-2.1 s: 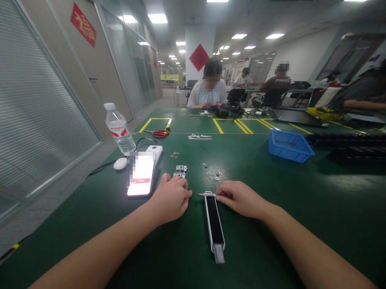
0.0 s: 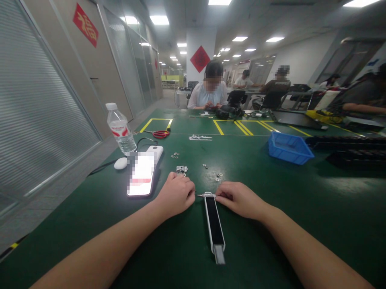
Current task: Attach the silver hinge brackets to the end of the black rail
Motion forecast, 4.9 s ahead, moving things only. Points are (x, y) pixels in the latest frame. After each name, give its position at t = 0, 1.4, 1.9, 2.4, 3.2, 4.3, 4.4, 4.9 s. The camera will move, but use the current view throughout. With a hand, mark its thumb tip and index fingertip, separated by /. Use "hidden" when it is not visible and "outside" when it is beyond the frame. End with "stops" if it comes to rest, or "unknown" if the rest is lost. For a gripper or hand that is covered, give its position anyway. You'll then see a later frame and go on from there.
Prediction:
left hand: (193, 192)/(192, 195) (199, 198)/(197, 197) (201, 198)/(198, 197) (198, 196)/(196, 195) (197, 199)/(195, 196) (196, 197)/(195, 197) stops
right hand: (216, 199)/(218, 201) (215, 199)/(217, 201) (215, 198)/(217, 201) (213, 199)/(214, 200) (221, 188)/(215, 183) (222, 190)/(220, 192) (220, 191)/(219, 194) (219, 194)/(215, 197)

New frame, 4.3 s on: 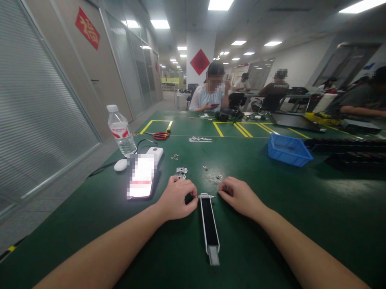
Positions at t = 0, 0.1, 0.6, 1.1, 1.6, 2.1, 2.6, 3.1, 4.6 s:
right hand: (222, 192)/(220, 194) (221, 193)/(219, 195) (219, 196)/(216, 199) (217, 198)/(215, 199) (215, 199)/(216, 199) (214, 200)/(217, 200) (213, 200)/(217, 199) (213, 201)/(213, 196) (212, 199)/(213, 199)

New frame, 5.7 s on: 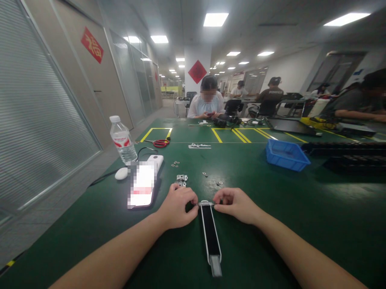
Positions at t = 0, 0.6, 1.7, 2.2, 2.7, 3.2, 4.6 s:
left hand: (196, 206)/(196, 207) (196, 207)/(196, 207) (196, 207)/(196, 207) (192, 210)/(196, 206) (192, 210)/(196, 206) (195, 203)/(197, 201) (194, 199)/(199, 199)
right hand: (214, 208)/(214, 203) (215, 208)/(212, 205) (224, 201)/(214, 194) (220, 191)/(218, 181) (225, 190)/(223, 191) (219, 195)/(219, 197) (215, 204)/(211, 205)

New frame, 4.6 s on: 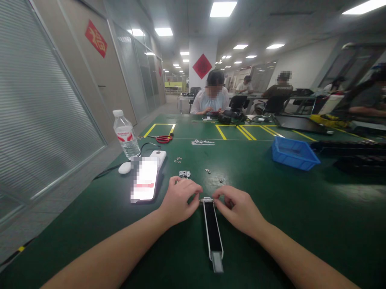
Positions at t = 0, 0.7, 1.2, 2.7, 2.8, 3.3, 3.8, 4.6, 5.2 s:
left hand: (196, 195)/(201, 195) (193, 203)/(198, 202) (194, 203)/(199, 202) (197, 203)/(202, 201) (196, 204)/(202, 201) (195, 206)/(203, 195) (198, 206)/(202, 198) stops
right hand: (218, 201)/(213, 202) (219, 202)/(218, 207) (219, 202)/(218, 207) (218, 202)/(217, 207) (218, 202)/(215, 204) (218, 179)/(215, 175) (206, 169)/(205, 170) (207, 168)/(206, 169) (218, 191)/(213, 191)

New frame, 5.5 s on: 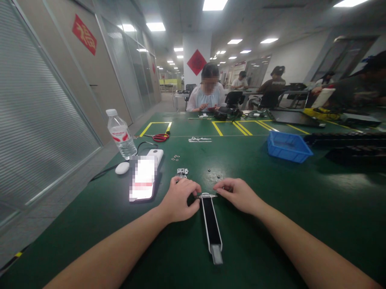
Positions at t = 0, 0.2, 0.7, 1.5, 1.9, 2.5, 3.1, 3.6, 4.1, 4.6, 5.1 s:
right hand: (217, 189)/(212, 191) (217, 191)/(212, 193) (218, 195)/(213, 196) (219, 196)/(213, 197) (218, 197)/(213, 197) (217, 198)/(213, 198) stops

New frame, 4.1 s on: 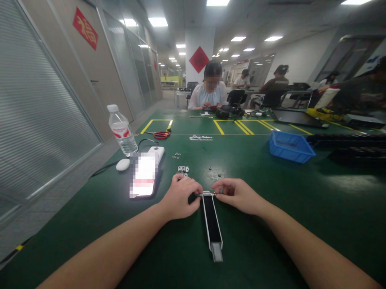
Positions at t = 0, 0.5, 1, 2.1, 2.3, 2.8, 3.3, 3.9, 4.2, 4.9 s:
silver hinge bracket: (183, 174) (183, 174) (183, 174) (183, 174) (183, 174) (183, 174) (183, 188) (188, 194) (192, 194) (196, 197)
left hand: (197, 197)/(201, 196) (196, 199)/(201, 196) (196, 197)/(201, 195) (190, 198)/(199, 187) (183, 184)/(190, 172) (179, 178)/(179, 160) (177, 189)/(188, 184) (188, 202)/(192, 188) (192, 202)/(199, 189) (197, 201)/(204, 191)
right hand: (216, 196)/(211, 191) (217, 197)/(210, 191) (216, 196)/(210, 189) (224, 182)/(219, 172) (225, 182)/(219, 174) (225, 183)/(219, 175) (215, 192)/(211, 184) (210, 209)/(206, 193) (211, 210)/(206, 196) (210, 210)/(205, 196)

